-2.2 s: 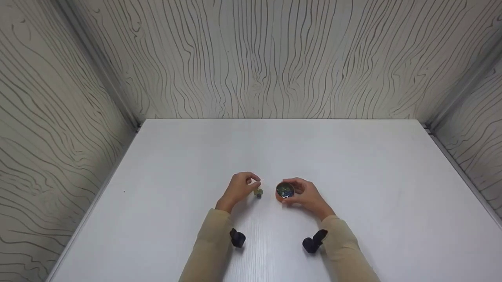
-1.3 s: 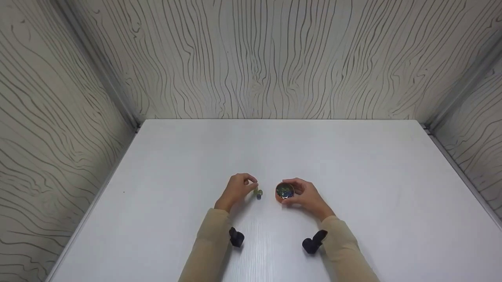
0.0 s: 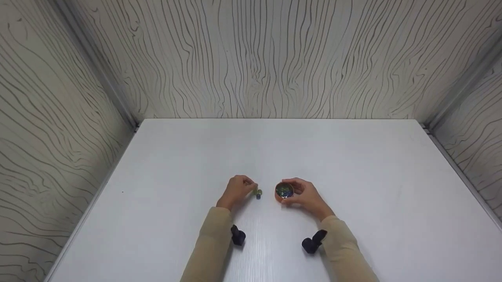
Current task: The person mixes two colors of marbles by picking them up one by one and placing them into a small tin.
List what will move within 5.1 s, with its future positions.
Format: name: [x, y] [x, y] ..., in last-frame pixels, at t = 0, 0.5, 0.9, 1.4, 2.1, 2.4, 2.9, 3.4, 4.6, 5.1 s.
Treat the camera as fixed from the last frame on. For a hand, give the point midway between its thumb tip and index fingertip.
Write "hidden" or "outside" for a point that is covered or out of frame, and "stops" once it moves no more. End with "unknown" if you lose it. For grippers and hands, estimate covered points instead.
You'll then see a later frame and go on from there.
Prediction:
yellow-green glass marble: [255, 190] [255, 190] [256, 189] [255, 189] [255, 187] [256, 186] [257, 184] [259, 184] [266, 184] [269, 184]
left hand: [261, 192] [262, 193] [261, 193] [261, 193] [260, 191] [260, 191] [261, 189] [263, 189] [270, 190] [273, 190]

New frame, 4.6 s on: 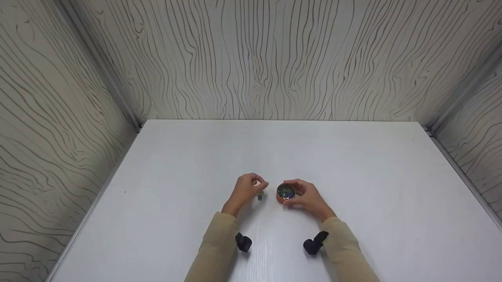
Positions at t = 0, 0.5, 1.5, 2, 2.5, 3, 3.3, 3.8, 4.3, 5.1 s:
yellow-green glass marble: [267, 186] [271, 185] [278, 186] [280, 187] [281, 187] [282, 189] [283, 190] hidden hidden hidden
left hand: [272, 191] [274, 191] [282, 193] [284, 193] [285, 193] [288, 195] [288, 195] [289, 194] [288, 193] [282, 193]

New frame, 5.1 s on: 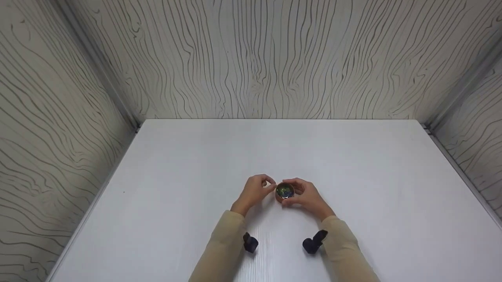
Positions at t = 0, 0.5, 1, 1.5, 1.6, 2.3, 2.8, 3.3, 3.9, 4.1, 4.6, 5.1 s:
left hand: [281, 192] [278, 191] [274, 191] [268, 191] [268, 191] [263, 193] [262, 195] stops

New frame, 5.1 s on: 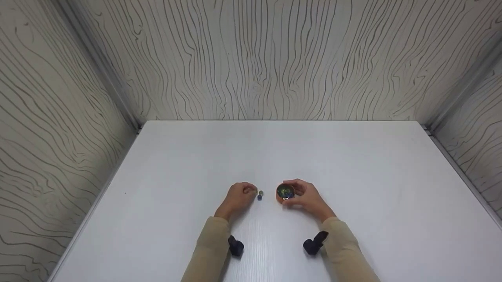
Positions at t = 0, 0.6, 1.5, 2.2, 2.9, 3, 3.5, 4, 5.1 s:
yellow-green glass marble: [256, 191] [256, 190] [260, 189] [267, 188] [273, 190] [274, 190] [277, 191] [281, 192] hidden
left hand: [260, 198] [261, 196] [266, 195] [274, 195] [279, 196] [280, 196] [283, 198] [286, 200] [288, 200]

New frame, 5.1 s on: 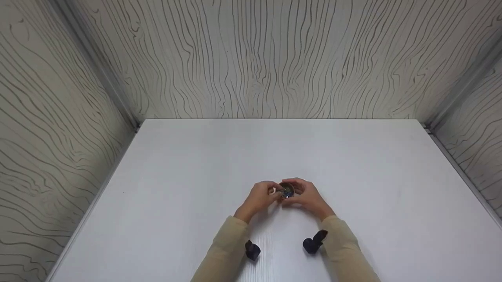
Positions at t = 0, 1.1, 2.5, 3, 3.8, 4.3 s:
left hand: [287, 198] [282, 195] [271, 192] [268, 193] stops

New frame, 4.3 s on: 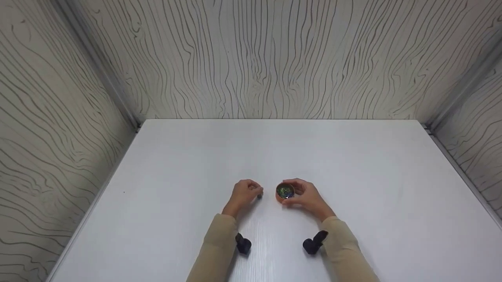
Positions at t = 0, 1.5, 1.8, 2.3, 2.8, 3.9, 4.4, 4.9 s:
yellow-green glass marble: [261, 192] [261, 192] [261, 192] [262, 191] [265, 191] [275, 188] [279, 188] [281, 189]
left hand: [267, 196] [266, 197] [266, 197] [268, 196] [270, 196] [280, 194] [285, 195] [287, 195]

